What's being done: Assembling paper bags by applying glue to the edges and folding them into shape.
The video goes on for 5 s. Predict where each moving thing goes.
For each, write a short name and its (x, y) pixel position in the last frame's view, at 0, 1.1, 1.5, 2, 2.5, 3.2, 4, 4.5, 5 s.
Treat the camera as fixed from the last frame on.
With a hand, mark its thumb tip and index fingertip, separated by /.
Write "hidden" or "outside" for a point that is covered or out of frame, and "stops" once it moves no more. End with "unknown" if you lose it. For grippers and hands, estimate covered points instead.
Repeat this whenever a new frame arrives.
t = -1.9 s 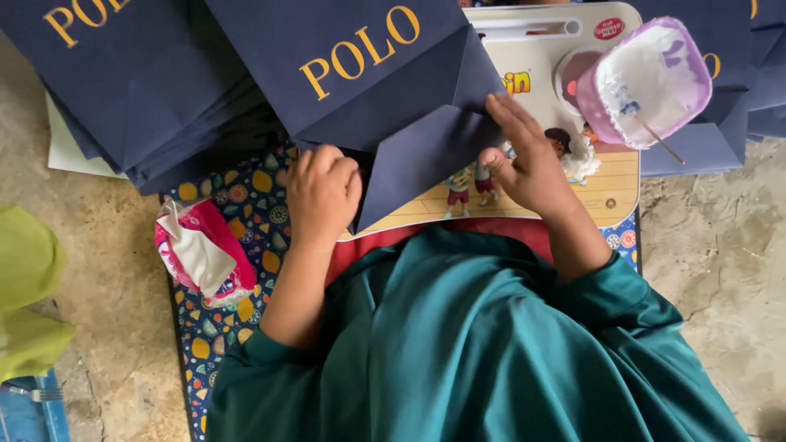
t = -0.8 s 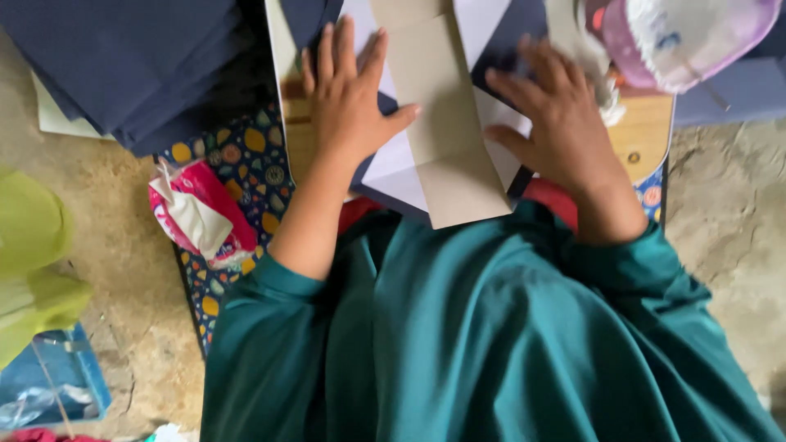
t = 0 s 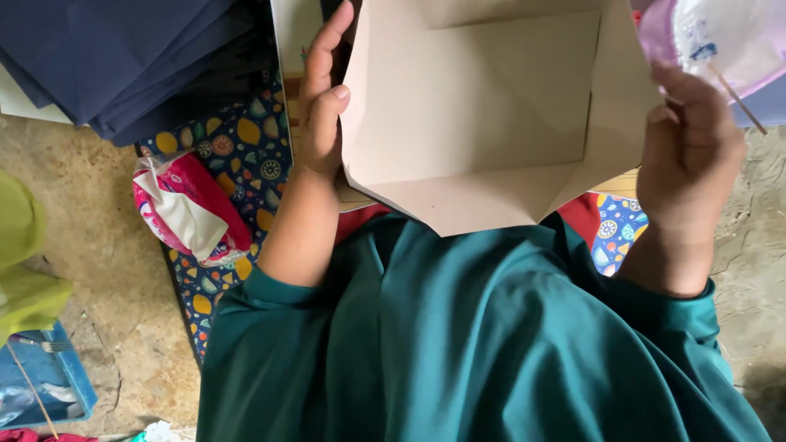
navy POLO paper bag: (479, 98) (469, 98) (473, 83) (468, 106) (466, 83) (465, 86) (460, 93) stops
wooden glue stick with blue tip: (732, 91) (732, 91) (732, 91) (732, 91) (732, 91) (758, 66) (469, 102) (414, 154) (417, 75)
left hand: (344, 93)/(347, 10) (359, 96)/(364, 19) (365, 83)/(369, 11) (368, 84)/(362, 24) (363, 86)/(360, 14) (359, 96)/(354, 16) (361, 89)/(354, 21) (363, 88)/(354, 19) (365, 86)/(363, 24)
right hand: (667, 114)/(660, 71) (454, 167)/(432, 129) (448, 166)/(428, 121) (450, 159)/(426, 122) (452, 170)/(435, 123) (783, 66)/(783, 60) (525, 88)/(510, 118) (412, 152)/(408, 151) (407, 76)/(398, 73)

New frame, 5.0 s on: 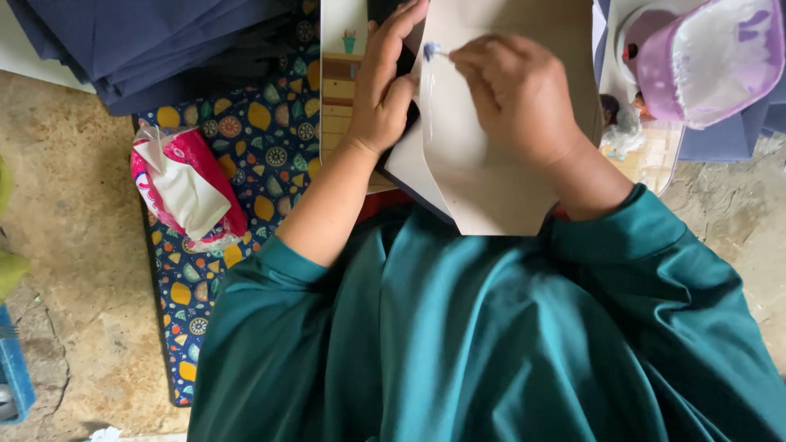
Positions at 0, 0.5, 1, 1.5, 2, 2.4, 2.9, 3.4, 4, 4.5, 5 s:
wooden glue stick with blue tip: (473, 60) (578, 77) (725, 70) outside (533, 102) (538, 121) (516, 159) (740, 91) (593, 81) (583, 134) (580, 124)
left hand: (411, 72)/(423, 11) (421, 75)/(434, 18) (414, 81)/(428, 14) (416, 80)/(430, 17) (447, 84)/(451, 32) (438, 77)/(451, 41) (441, 79)/(453, 41) (442, 78)/(456, 42) (439, 83)/(453, 40) (443, 76)/(451, 37) (442, 77)/(450, 38)
right hand: (463, 61)/(453, 58) (683, 129)/(605, 124) (753, 78)/(739, 72) outside (527, 102)/(524, 102) (543, 118)/(528, 120) (532, 175)/(517, 171) (759, 97)/(749, 89) (580, 78)/(571, 82) (595, 126)/(563, 138) (601, 126)/(571, 148)

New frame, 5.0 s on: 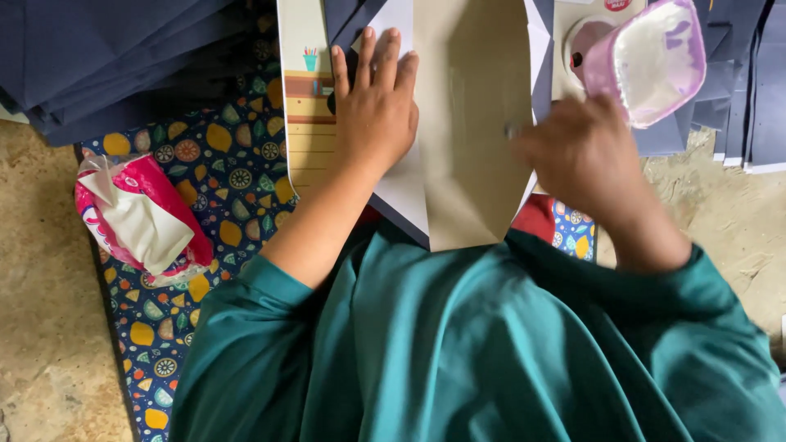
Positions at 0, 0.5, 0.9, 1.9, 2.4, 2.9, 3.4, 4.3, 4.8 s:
navy POLO paper bag: (454, 96) (458, 89) (450, 78) (450, 61) (450, 37) (452, 42) (449, 55) (455, 44) (451, 74)
wooden glue stick with blue tip: (540, 133) (549, 57) (659, 96) (663, 104) stops
left hand: (407, 93)/(412, 56) (405, 97)/(414, 57) (409, 92)/(416, 57) (408, 97)/(414, 56) (416, 85)/(410, 26) (411, 90)/(412, 33) (414, 95)/(413, 38) (492, 73)/(501, 37) (487, 102)/(501, 46)
right hand: (560, 133)/(535, 155) (554, 51)/(541, 55) (685, 97)/(692, 87) (474, 110)/(514, 21) (456, 114)/(484, 30) (479, 130)/(509, 40) (459, 173)/(487, 78) (481, 162)/(505, 81) (644, 158)/(717, 108)

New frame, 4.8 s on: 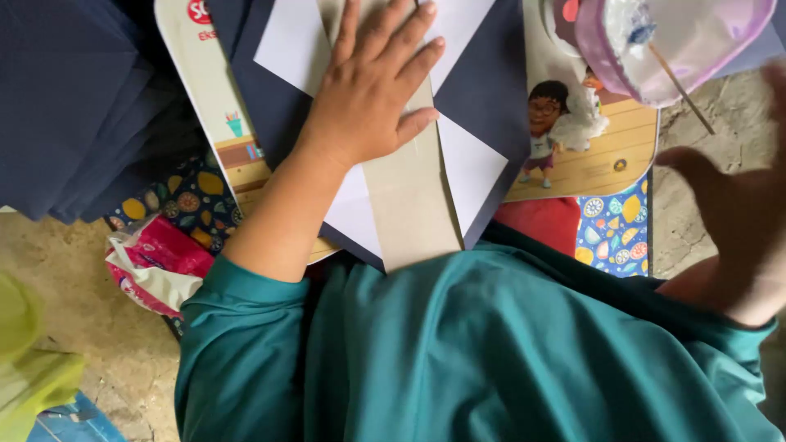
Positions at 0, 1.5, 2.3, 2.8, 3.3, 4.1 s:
navy POLO paper bag: (387, 92) (389, 86) (365, 101) (376, 116) stops
wooden glue stick with blue tip: (675, 81) (704, 95) (557, 152) (511, 239) (546, 191) (549, 187)
left hand: (440, 114)/(441, 41) (470, 165)/(469, 82) (463, 166)/(457, 63) (464, 152)/(454, 79) (463, 152)/(455, 73) (461, 154)/(456, 73)
right hand: (664, 145)/(770, 70) (777, 122)/(748, 118) (578, 150)/(572, 156) (519, 248)/(518, 246) (564, 190)/(554, 203) (575, 190)/(568, 196)

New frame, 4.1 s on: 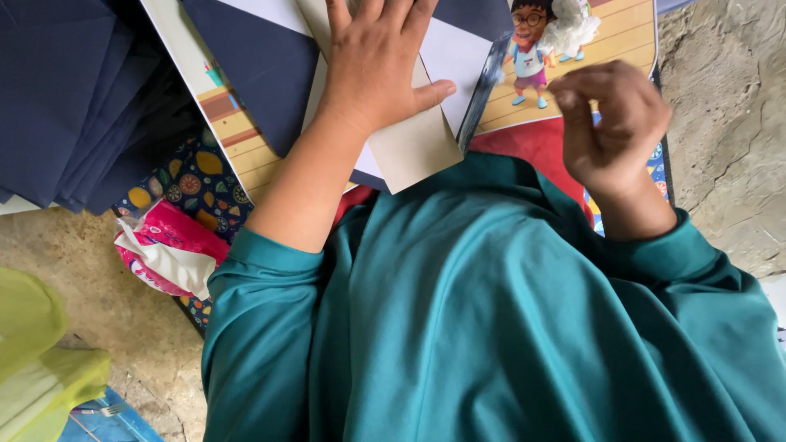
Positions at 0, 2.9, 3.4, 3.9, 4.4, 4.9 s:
navy POLO paper bag: (354, 49) hidden hidden (347, 23) (353, 21) (358, 44)
wooden glue stick with blue tip: (543, 86) (484, 132) (466, 147) (566, 47) outside (536, 15)
right hand: (569, 79)/(564, 90) (513, 127)/(505, 130) (497, 151)/(488, 151) outside/(771, 2) outside outside/(635, 12)

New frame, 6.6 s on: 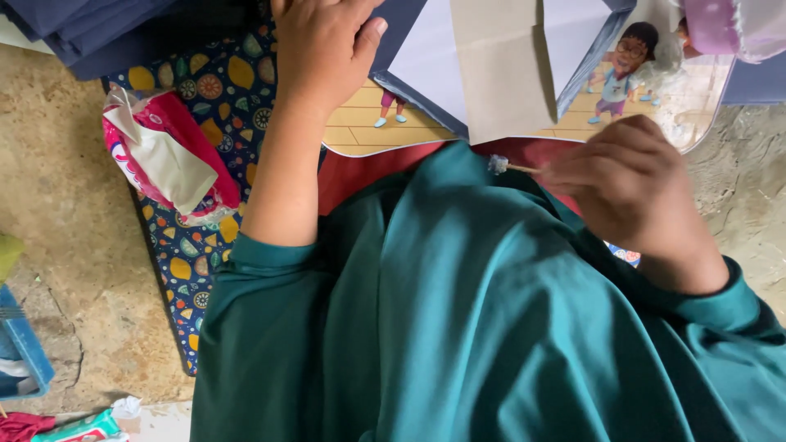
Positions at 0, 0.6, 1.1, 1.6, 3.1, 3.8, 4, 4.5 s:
navy POLO paper bag: (491, 31) (489, 26) (498, 40) (483, 32) outside outside stops
wooden glue stick with blue tip: (540, 172) (427, 109) (550, 184) hidden outside outside outside outside
left hand: (375, 18)/outside (353, 14)/outside (356, 15)/(363, 18) (373, 80)/(401, 60) (539, 21)/outside (540, 23)/outside (542, 23)/outside (535, 26)/outside
right hand: (562, 163)/(554, 177) (429, 104)/(435, 108) (559, 175)/(554, 185) outside outside outside outside outside

